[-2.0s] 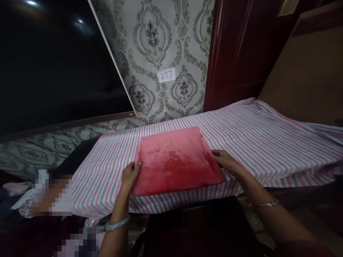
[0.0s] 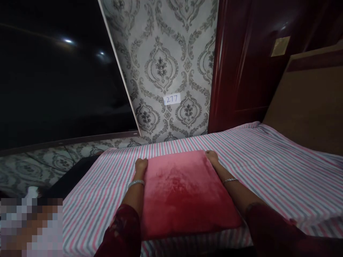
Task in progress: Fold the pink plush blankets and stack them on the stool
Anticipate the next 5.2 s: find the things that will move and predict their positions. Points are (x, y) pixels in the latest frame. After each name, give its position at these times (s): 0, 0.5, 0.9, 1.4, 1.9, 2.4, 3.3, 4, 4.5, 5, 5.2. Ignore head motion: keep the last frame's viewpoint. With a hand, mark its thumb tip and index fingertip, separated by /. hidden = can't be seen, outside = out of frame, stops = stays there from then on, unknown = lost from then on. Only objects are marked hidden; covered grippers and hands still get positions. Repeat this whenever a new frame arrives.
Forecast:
left hand: (147, 158)/(145, 159) (149, 161)/(146, 168) (140, 205)/(137, 210) (139, 215)/(139, 217) (135, 217)/(137, 211) (134, 209)/(138, 205) (136, 217)/(139, 225) (141, 228)/(142, 221) (136, 225)/(137, 228) (135, 208)/(133, 220) (135, 209)/(133, 220)
right hand: (199, 152)/(201, 155) (203, 161)/(209, 164) (218, 191)/(217, 188) (229, 208)/(230, 205) (230, 210)/(228, 198) (235, 202)/(229, 200) (226, 210)/(229, 209) (233, 230)/(228, 220) (236, 223)/(232, 214) (230, 206)/(231, 207) (231, 206)/(232, 206)

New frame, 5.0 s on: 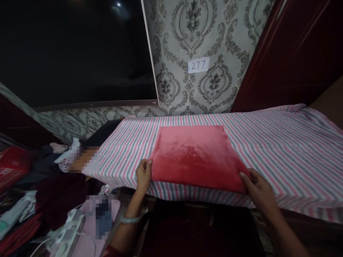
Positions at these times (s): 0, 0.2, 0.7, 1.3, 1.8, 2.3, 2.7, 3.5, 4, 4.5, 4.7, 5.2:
left hand: (152, 159)/(150, 167) (152, 160)/(150, 167) (170, 155)/(166, 144) (172, 161)/(167, 150) (171, 160)/(167, 149) (176, 135)/(176, 128) (185, 134)/(182, 128) (186, 135)/(182, 130) (186, 134)/(182, 130) (185, 134)/(181, 126) (181, 144)/(179, 135) (178, 148)/(177, 138)
right hand: (238, 171)/(237, 174) (238, 172)/(238, 174) (220, 160)/(220, 147) (215, 166)/(216, 154) (214, 166)/(216, 152) (207, 132)/(206, 126) (195, 134)/(196, 129) (195, 134)/(197, 131) (195, 135)/(197, 130) (197, 135)/(197, 129) (198, 145)/(198, 137) (200, 149)/(199, 140)

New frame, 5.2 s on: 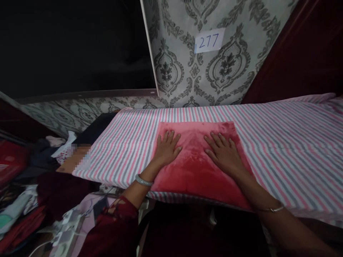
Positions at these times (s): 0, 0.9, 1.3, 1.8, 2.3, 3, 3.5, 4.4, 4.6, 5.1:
left hand: (180, 147)/(179, 135) (188, 146)/(184, 134) (188, 152)/(187, 137) (185, 145)/(185, 137) (178, 145)/(184, 137) (195, 161)/(194, 147) (159, 151)/(156, 141) (192, 134)/(190, 126) (192, 134)/(190, 125) (159, 131)/(156, 125)
right hand: (206, 148)/(205, 137) (198, 145)/(197, 136) (199, 151)/(195, 139) (203, 146)/(197, 139) (208, 148)/(199, 140) (195, 161)/(191, 147) (222, 151)/(223, 140) (194, 136)/(192, 128) (195, 136)/(193, 128) (224, 133)/(226, 126)

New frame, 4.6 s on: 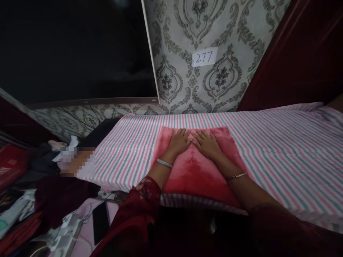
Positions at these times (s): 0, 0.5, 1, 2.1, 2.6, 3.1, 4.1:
left hand: (191, 139)/(189, 131) (160, 135)/(157, 130) (191, 166)/(185, 151) (194, 150)/(191, 137) (186, 142)/(185, 134) (183, 132)/(184, 127) (169, 129)/(167, 128)
right hand: (194, 141)/(192, 133) (221, 138)/(223, 131) (193, 166)/(187, 154) (198, 149)/(196, 139) (200, 148)/(196, 138) (191, 140)/(188, 132) (211, 131)/(212, 128)

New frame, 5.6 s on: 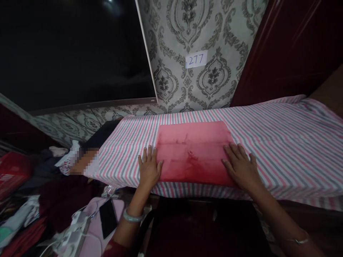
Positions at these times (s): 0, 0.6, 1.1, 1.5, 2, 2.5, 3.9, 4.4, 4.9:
folded pink plush blanket: (194, 149) (194, 149) (194, 149) (194, 149) (194, 149) (194, 149) (194, 149) (203, 120) (197, 148)
left hand: (162, 160)/(157, 149) (183, 171)/(178, 154) (165, 159)/(163, 148) (178, 157)/(177, 146) (186, 153)/(184, 142) (176, 134)/(174, 127) unknown
right hand: (223, 158)/(221, 146) (211, 168)/(208, 152) (213, 163)/(209, 150) (189, 165)/(188, 152) (210, 149)/(208, 140) (204, 131)/(203, 125) (215, 121)/(217, 120) (246, 130)/(252, 117) (231, 143)/(225, 132)

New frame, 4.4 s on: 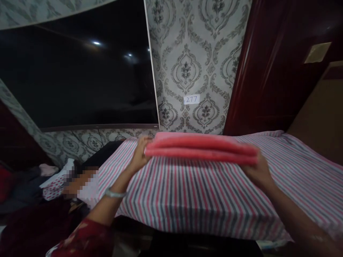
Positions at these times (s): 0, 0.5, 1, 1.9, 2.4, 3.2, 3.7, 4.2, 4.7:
folded pink plush blanket: (198, 146) (196, 172) stops
left hand: (154, 153)/(154, 146) (165, 166)/(168, 159) (185, 164)/(181, 155) (169, 164)/(165, 157) (190, 174)/(187, 163) (172, 178)/(170, 168) (190, 188)/(190, 173) (187, 192)/(185, 178) (166, 166)/(168, 159)
right hand: (235, 157)/(238, 146) (225, 169)/(220, 159) (198, 164)/(195, 156) (216, 166)/(217, 159) (196, 171)/(191, 161) (220, 179)/(218, 169) (200, 189)/(195, 176) (205, 194)/(202, 179) (216, 169)/(211, 161)

